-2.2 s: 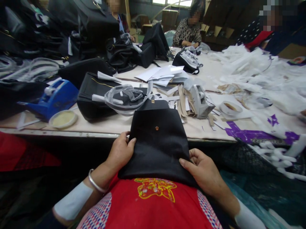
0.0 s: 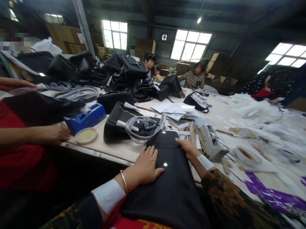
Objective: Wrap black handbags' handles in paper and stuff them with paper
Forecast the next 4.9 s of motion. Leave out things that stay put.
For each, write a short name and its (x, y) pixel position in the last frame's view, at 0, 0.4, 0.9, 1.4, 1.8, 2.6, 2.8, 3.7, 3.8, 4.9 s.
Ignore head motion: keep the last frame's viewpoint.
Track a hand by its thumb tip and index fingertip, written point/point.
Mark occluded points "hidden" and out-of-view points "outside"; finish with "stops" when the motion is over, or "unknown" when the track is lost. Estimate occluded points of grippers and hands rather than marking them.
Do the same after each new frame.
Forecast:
black handbag with gold buckle flap: (165, 178) (163, 175) (164, 182) (160, 183) (166, 190) (172, 189) (171, 184) (167, 155) (166, 155) (163, 152)
left hand: (164, 170)/(157, 150) (163, 170)/(157, 150) (163, 173)/(159, 149) (162, 173)/(161, 150) (156, 175)/(158, 164) (163, 166)/(169, 161) (163, 151)/(164, 153) (171, 180)/(179, 160) (172, 181)/(179, 161) (166, 169)/(175, 160)
right hand: (174, 138)/(173, 141) (179, 147)/(176, 146) (165, 142)/(159, 138) (166, 155)/(157, 153) (177, 176)/(166, 173) (180, 166)/(175, 162) (187, 155)/(185, 147) (178, 177)/(174, 160) (173, 183)/(170, 158) (217, 109)/(213, 110)

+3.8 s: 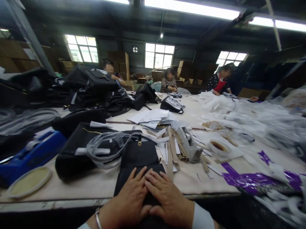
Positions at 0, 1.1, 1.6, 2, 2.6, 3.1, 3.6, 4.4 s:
black handbag with gold buckle flap: (140, 179) (140, 175) (146, 216) stops
white tissue paper sheet: hidden (180, 117) (159, 163) (141, 192) (137, 186) (145, 185) (137, 188) (144, 188)
left hand: (151, 211)/(157, 180) (146, 195)/(154, 179) (144, 173)/(146, 172) (134, 172)/(131, 181) (140, 168)/(143, 157) (147, 200)/(145, 170) (130, 211)/(128, 177) (152, 209)/(154, 176)
right hand: (150, 216)/(145, 182) (183, 114)/(181, 115) (142, 205)/(134, 201) (146, 187)/(137, 184) (143, 189)/(146, 168) (148, 172)/(150, 156) (140, 193)/(143, 168) outside/(138, 225)

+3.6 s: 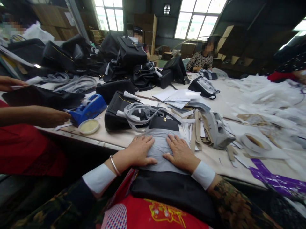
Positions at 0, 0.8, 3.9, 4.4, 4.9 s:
white tissue paper sheet: (163, 150) (169, 152) (173, 155) (170, 160) (170, 158)
left hand: (158, 162)/(156, 140) (175, 167)/(179, 146) (173, 171)/(176, 144) (177, 169)/(175, 146) (176, 170)/(175, 147)
right hand: (165, 155)/(168, 138) (178, 183)/(169, 171) unknown

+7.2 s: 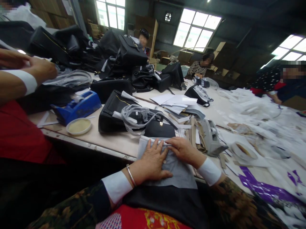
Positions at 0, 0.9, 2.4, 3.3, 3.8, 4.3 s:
black handbag with gold buckle flap: (165, 178) hidden (167, 187) (168, 183) (169, 186) (177, 189)
white tissue paper sheet: (166, 163) hidden (166, 169) (156, 174) (159, 176) (165, 175)

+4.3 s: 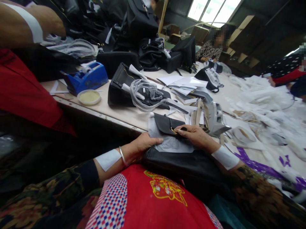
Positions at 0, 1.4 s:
right hand: (177, 131)/(174, 132) (174, 142)/(170, 138)

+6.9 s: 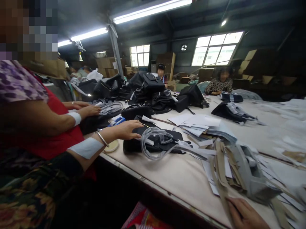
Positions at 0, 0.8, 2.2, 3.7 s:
black handbag with gold zipper and wrapped straps: (151, 139) (144, 144) (171, 202) (175, 202)
left hand: (140, 137)/(144, 128) (133, 142)/(136, 139) (145, 185)/(146, 181) (145, 140)/(141, 139)
right hand: (230, 210)/(227, 202) (202, 212)/(200, 202) (239, 191)/(235, 183) (228, 190)/(223, 178)

